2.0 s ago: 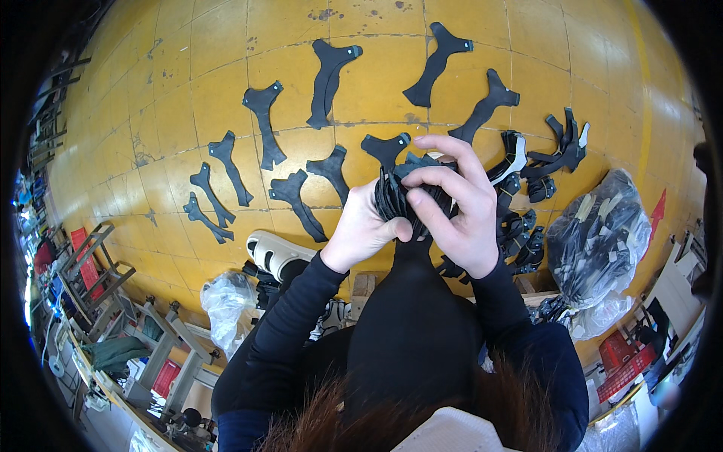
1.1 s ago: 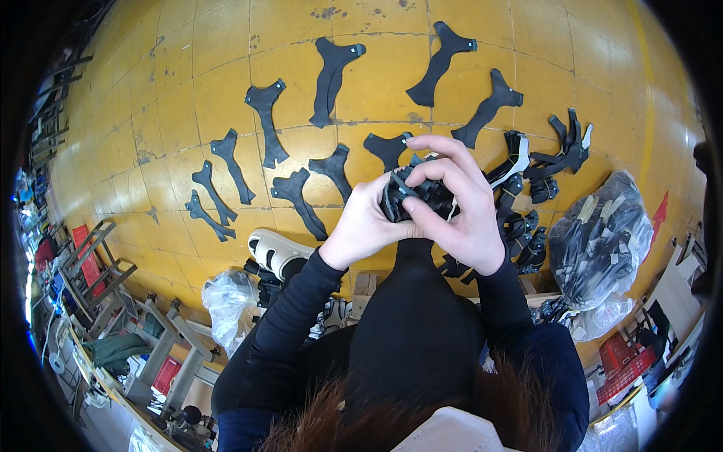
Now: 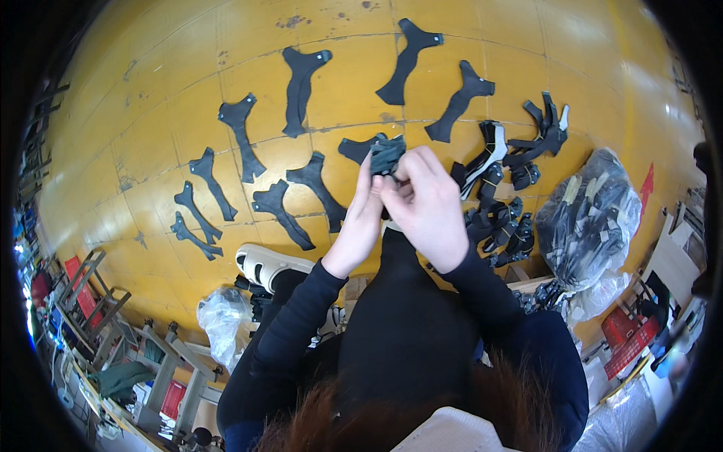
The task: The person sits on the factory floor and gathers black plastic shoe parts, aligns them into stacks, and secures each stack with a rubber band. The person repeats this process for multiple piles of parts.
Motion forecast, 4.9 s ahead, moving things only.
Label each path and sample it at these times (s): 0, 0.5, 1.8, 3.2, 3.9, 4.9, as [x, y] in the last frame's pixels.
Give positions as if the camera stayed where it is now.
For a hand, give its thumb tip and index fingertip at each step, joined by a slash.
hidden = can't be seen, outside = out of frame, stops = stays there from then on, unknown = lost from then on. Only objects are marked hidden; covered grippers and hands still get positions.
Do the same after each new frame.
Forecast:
small bundle of black shoe parts: [387, 160] [406, 222] [417, 198] [385, 145] [417, 204] hidden
black Y-shaped shoe part: [357, 150] [357, 150] [357, 150] [357, 150] [357, 150] [370, 166]
yellow rubber band: hidden hidden hidden [392, 148] [415, 204] hidden
left hand: [377, 182]/[373, 155] [404, 239]/[402, 215] [405, 212]/[407, 186] [371, 153]/[386, 149] [398, 203]/[391, 177] [376, 180]/[370, 172]
right hand: [389, 180]/[409, 184] [398, 221]/[400, 197] [454, 217]/[457, 211] [527, 213]/[479, 165] [426, 214]/[427, 195] [479, 97]/[488, 78]

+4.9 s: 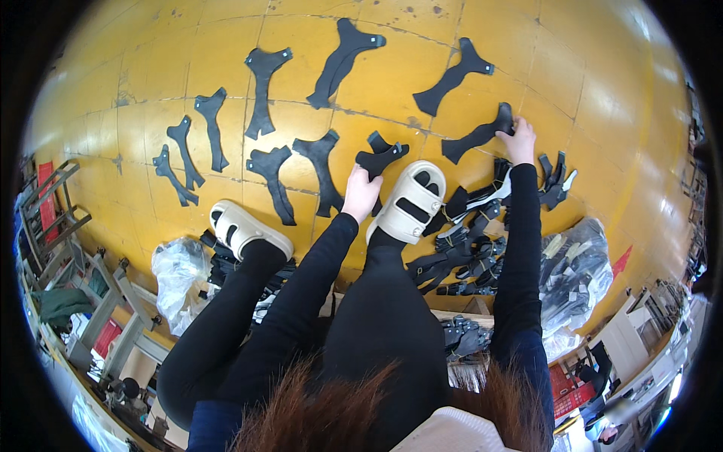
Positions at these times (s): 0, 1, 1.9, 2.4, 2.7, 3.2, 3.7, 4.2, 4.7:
stack of long black Y-shaped shoe parts: hidden [447, 84] [362, 194] [354, 165] [335, 119] [333, 76] [341, 75] [345, 73] [354, 70]
black Y-shaped shoe part: [378, 162] [321, 176] [338, 148] hidden hidden hidden hidden hidden hidden
black Y-shaped shoe part: [322, 167] [317, 145] hidden hidden hidden hidden hidden hidden hidden
black Y-shaped shoe part: [273, 179] [273, 179] [273, 179] [269, 167] [272, 169] [264, 78] [262, 81] [223, 118] [193, 142]
left hand: [377, 177]/[373, 167] [319, 179]/[317, 169] [340, 160]/[337, 143] [281, 167]/[259, 170] [283, 174]/[271, 178] [269, 89]/[257, 85] [262, 90]/[252, 86] [231, 124]/[215, 126] [203, 145]/[185, 146]
right hand: [498, 132]/[512, 118] [467, 68]/[474, 59] [380, 188]/[383, 170] [368, 166]/[361, 135] [349, 112]/[347, 90] [351, 58]/[366, 25] [359, 62]/[380, 36] [361, 61]/[380, 36] [369, 59]/[387, 36]

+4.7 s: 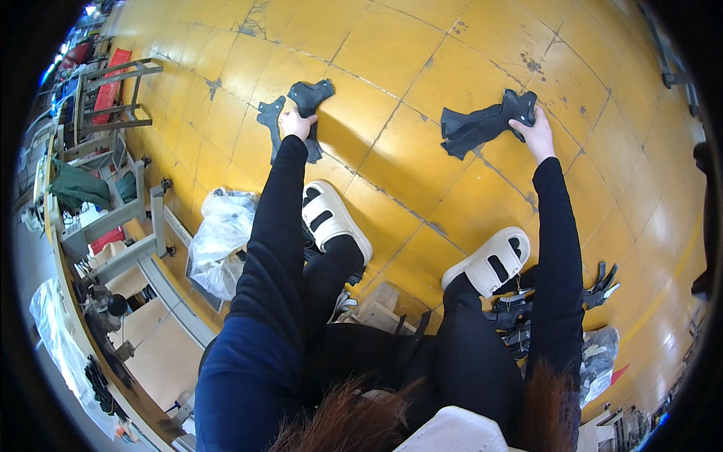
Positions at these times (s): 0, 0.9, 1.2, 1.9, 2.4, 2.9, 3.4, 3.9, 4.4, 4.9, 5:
stack of long black Y-shaped shoe parts: [491, 122] [492, 122] [480, 129] [559, 218] [569, 339] hidden outside outside outside [269, 428] [253, 400]
black Y-shaped shoe part: [310, 107] [276, 122] [294, 108] hidden hidden hidden hidden hidden hidden hidden hidden
left hand: [316, 115]/[295, 107] [282, 126]/[273, 127] [311, 114]/[307, 109] [537, 254]/[562, 220] [559, 348]/[602, 315] unknown
right hand: [510, 121]/[529, 106] [513, 121]/[530, 110] [501, 134]/[511, 132] [579, 261]/[615, 218] [543, 381]/[619, 392] unknown

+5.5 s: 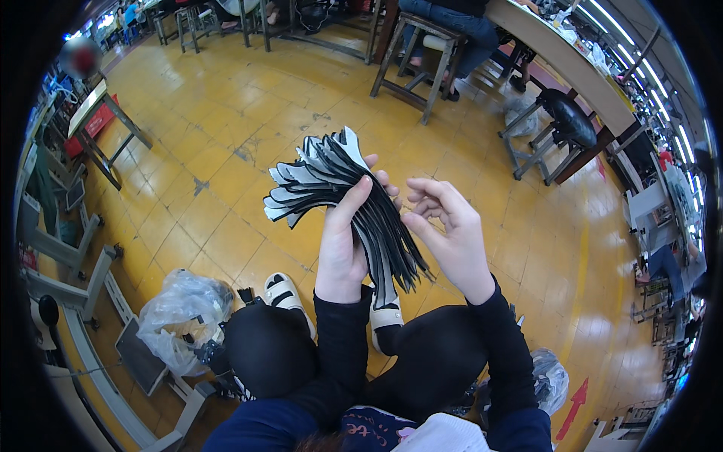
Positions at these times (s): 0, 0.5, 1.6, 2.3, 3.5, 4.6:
stack of long black Y-shaped shoe parts: [356, 198] [375, 202] [356, 217] [364, 219] [391, 210] [394, 212]
left hand: [360, 179]/[372, 160] [400, 205]/[404, 175] [370, 208]/[383, 179] [365, 208]/[385, 185] [412, 224]/[409, 206] [421, 229]/[409, 202]
right hand: [404, 221]/[413, 181] [424, 216]/[436, 188] [417, 235]/[414, 217] [406, 249]/[409, 221] [426, 213]/[425, 199] [419, 210]/[422, 201]

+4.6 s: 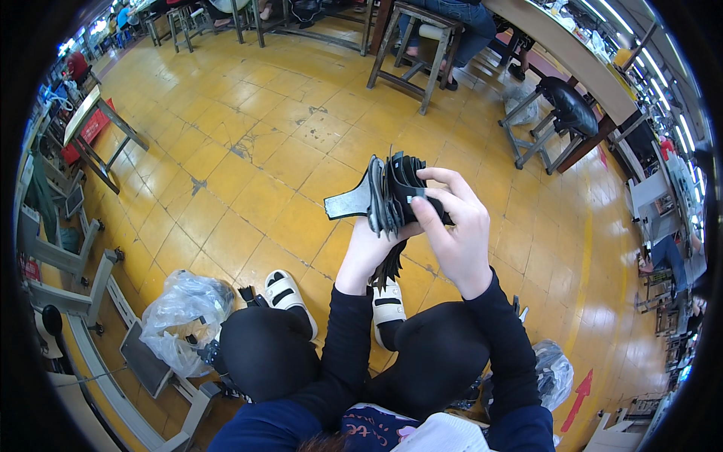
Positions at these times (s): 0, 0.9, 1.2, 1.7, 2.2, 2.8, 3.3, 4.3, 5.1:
stack of long black Y-shaped shoe parts: [392, 207] [383, 197] [380, 198] [390, 199] [408, 221] [410, 214] [388, 199] [393, 231] [406, 237]
left hand: [421, 224]/[408, 195] [413, 216]/[393, 179] [407, 204]/[379, 167] [403, 214]/[387, 188] [416, 229]/[427, 214] [405, 217]/[425, 199] [417, 215]/[387, 164] [414, 271]/[416, 244] [401, 246]/[404, 232]
right hand: [418, 205]/[421, 195] [423, 219]/[404, 208] [410, 225]/[408, 210] [402, 216]/[403, 185] [441, 222]/[436, 194] [446, 218]/[450, 200] [488, 212]/[489, 176] [399, 259]/[406, 188] [461, 285]/[474, 273]

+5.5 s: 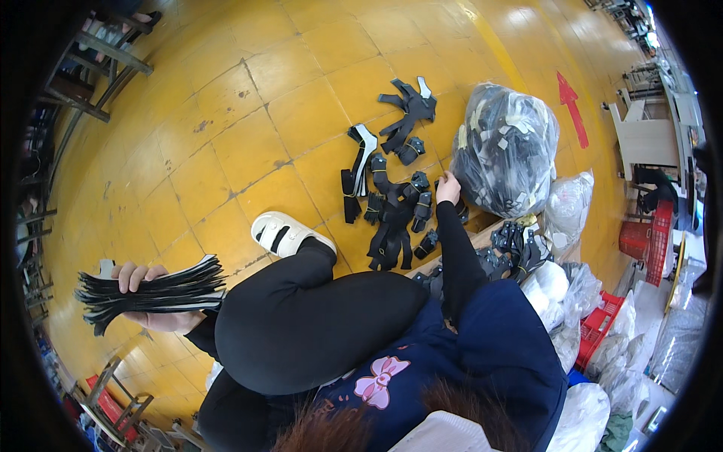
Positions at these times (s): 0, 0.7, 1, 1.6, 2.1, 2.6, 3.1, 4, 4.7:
stack of long black Y-shaped shoe parts: [152, 294] [160, 260] [190, 225] [207, 237] [162, 235] [217, 225] [233, 223] [209, 226] [202, 234]
yellow rubber band: hidden [422, 163] [313, 159] [183, 228] [188, 212] [233, 194] [246, 212] [211, 202] [198, 208]
left hand: [126, 317]/[114, 280] [142, 277]/[143, 245] [177, 247]/[180, 210] [232, 234]/[225, 217] [162, 243]/[159, 231] [235, 247]/[214, 217] [245, 237]/[233, 207] [207, 223]/[211, 221] [195, 225]/[203, 226]
right hand: [442, 176]/[444, 174] [417, 162]/[421, 166] [306, 160]/[304, 145] [211, 260]/[144, 175] [258, 152]/[235, 125] [226, 198]/[216, 195] [249, 210]/[248, 197] [343, 196]/[361, 182] [357, 223]/[363, 214]

